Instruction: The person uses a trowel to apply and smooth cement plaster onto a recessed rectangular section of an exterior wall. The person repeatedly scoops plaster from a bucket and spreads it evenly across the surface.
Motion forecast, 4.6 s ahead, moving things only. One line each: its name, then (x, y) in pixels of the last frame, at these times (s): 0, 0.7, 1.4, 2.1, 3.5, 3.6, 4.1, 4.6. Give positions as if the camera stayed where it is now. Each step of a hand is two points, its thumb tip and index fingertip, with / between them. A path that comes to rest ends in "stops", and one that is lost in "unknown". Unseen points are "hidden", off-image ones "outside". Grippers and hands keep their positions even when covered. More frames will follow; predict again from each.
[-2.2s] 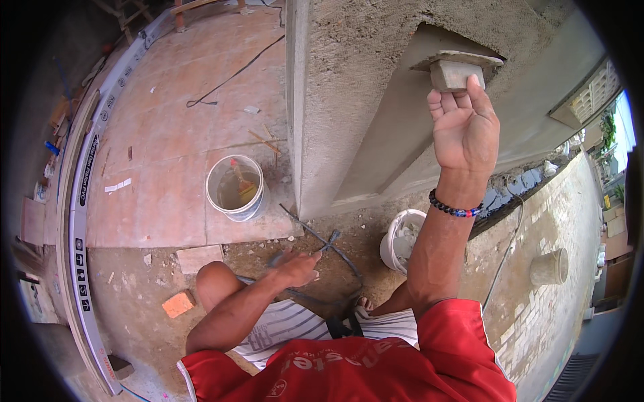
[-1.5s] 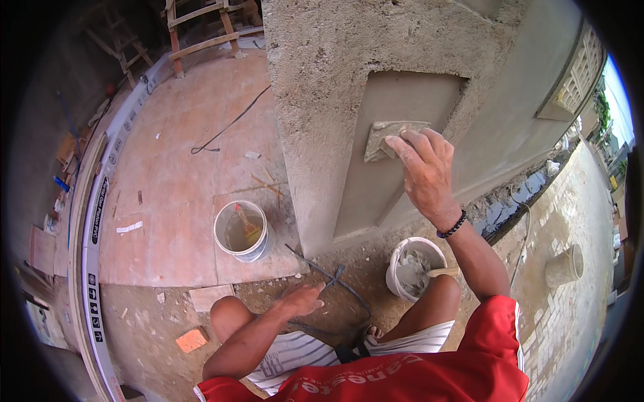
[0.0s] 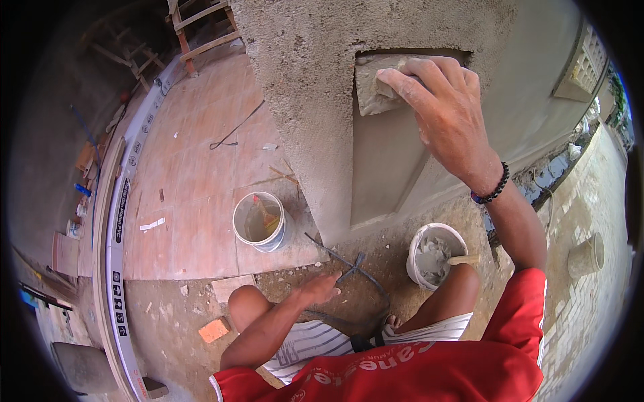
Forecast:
small rectangular plastering trowel: (387, 83) (401, 81) (404, 86) (443, 151) (388, 204) (385, 211) (398, 146) (388, 118)
left hand: (337, 293)/(337, 273) (334, 293)/(333, 274) (346, 285)/(349, 264) (332, 189)/(348, 163) (357, 146)/(361, 108) (357, 146)/(360, 108) (333, 142)/(328, 113) (337, 144)/(338, 119)
right hand: (419, 103)/(389, 80) (432, 99)/(405, 75) (431, 107)/(408, 88) (449, 157)/(444, 127) (397, 214)/(385, 200) (397, 216)/(388, 197) (407, 169)/(399, 144) (395, 149)/(375, 130)

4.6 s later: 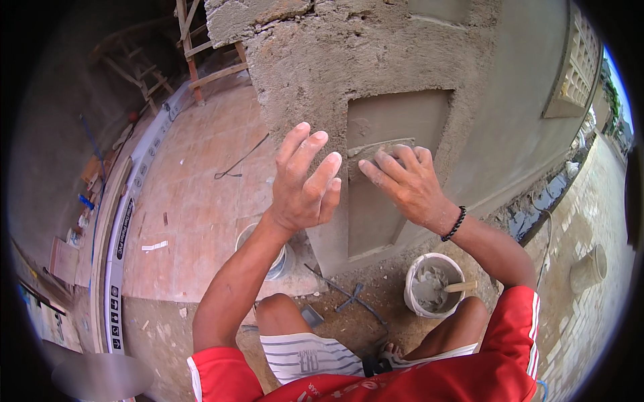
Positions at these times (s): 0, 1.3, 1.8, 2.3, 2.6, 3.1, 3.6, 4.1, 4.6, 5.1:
small rectangular plastering trowel: (381, 154) (373, 192) (369, 199) (370, 190) (377, 267) (370, 263) (367, 259) (376, 222) (433, 213) (381, 256)
left hand: (335, 178)/(335, 156) (337, 178)/(337, 156) (338, 180)/(339, 156) (336, 175)/(341, 154) (335, 176)/(343, 156) (335, 174)/(347, 154) (336, 174)/(346, 155) (332, 172)/(349, 153) (340, 171)/(351, 149) (332, 172)/(340, 151)
right hand: (388, 182)/(370, 165) (377, 206)/(373, 179) (373, 210)/(380, 185) (373, 210)/(380, 189) (382, 271)/(385, 259) (375, 265)/(377, 260) (369, 261)/(374, 256) (382, 225)/(384, 221) (436, 221)/(437, 208) (385, 259)/(386, 255)

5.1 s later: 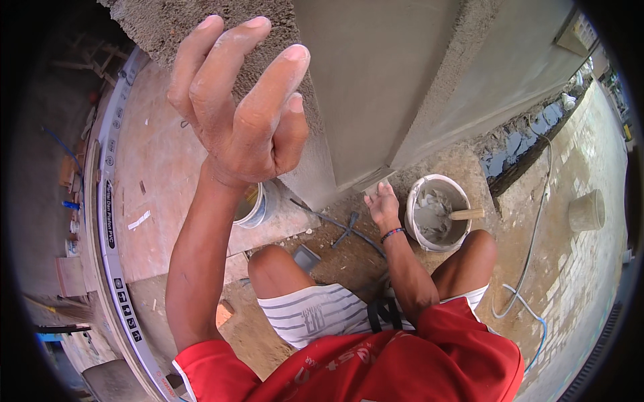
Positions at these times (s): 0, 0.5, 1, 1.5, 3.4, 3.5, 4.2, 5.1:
small rectangular plastering trowel: (375, 181) (380, 155) (450, 30) (370, 183) (350, 145) (349, 145) (367, 181) (445, 55)
left hand: (287, 91)/(290, 52) (282, 92)/(303, 58) (292, 89)/(306, 52) (293, 89)/(308, 49) (289, 90)/(306, 53) (288, 90)/(306, 53) (294, 88)/(314, 51) (286, 90)/(317, 57)
right hand: (380, 184)/(381, 179) (386, 158)/(389, 151) (471, 49)/(461, 32) (376, 185)/(376, 178) (349, 164)/(362, 151) (349, 164)/(361, 151) (370, 183)/(371, 181) (464, 74)/(454, 45)

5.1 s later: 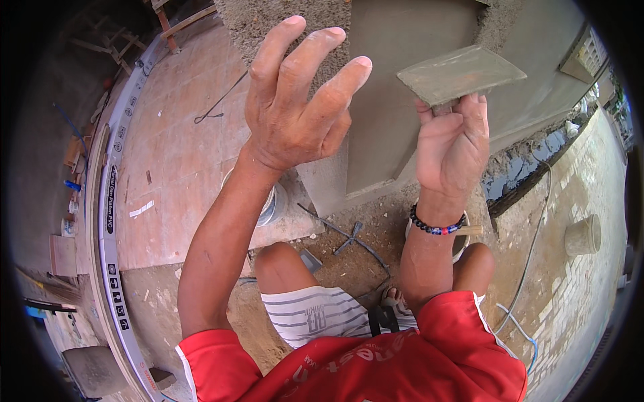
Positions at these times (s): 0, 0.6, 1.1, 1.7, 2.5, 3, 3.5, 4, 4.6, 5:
small rectangular plastering trowel: (460, 76) (420, 161) (379, 158) (387, 157) (361, 167) (379, 194) (367, 193) (383, 146) (465, 158) (458, 184)
left hand: (328, 90)/(364, 66) (323, 92)/(350, 69) (326, 93)/(346, 66) (320, 94)/(347, 70) (328, 95)/(354, 70) (331, 94)/(358, 68) (331, 93)/(358, 70) (332, 91)/(363, 67) (341, 91)/(372, 69) (319, 98)/(352, 77)
right hand: (474, 93)/(467, 69) (425, 169)/(420, 150) (386, 176)/(376, 167) (394, 175)/(381, 164) (360, 181)/(371, 169) (385, 200)/(385, 195) (368, 198)/(370, 195) (389, 151)/(392, 150) (470, 170)/(464, 149) (468, 194)/(465, 171)

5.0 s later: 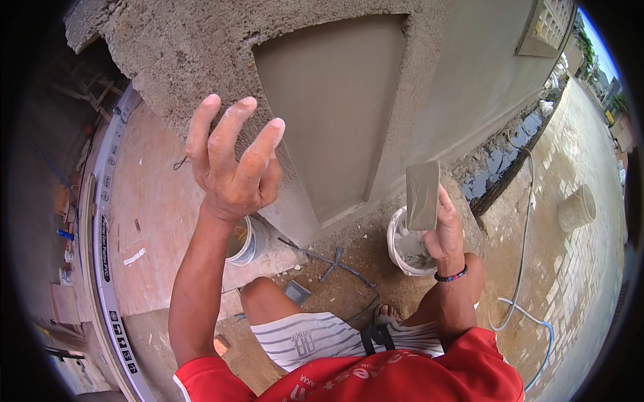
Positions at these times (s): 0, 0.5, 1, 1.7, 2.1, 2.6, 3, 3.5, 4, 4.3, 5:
small rectangular plastering trowel: (423, 196) (462, 184) (432, 234) (442, 235) (434, 237) (433, 237) (439, 236) (436, 233) (431, 227) (440, 219) hidden
left hand: (257, 147)/(278, 125) (320, 261)/(333, 245) (310, 310)/(301, 303) (322, 307)/(311, 308) (322, 322)/(313, 320) (323, 322)/(327, 316) (334, 322)/(333, 303) (250, 196)/(195, 192) (255, 176)/(217, 166) unknown
right hand: (434, 204)/(429, 182) (471, 189)/(472, 174) (436, 238)/(438, 230) (447, 236)/(447, 227) (441, 239)/(442, 232) (440, 239)/(441, 231) (445, 240)/(445, 228) (444, 236)/(442, 224) (440, 230)/(438, 220) (445, 227)/(441, 219) (442, 221)/(433, 216)

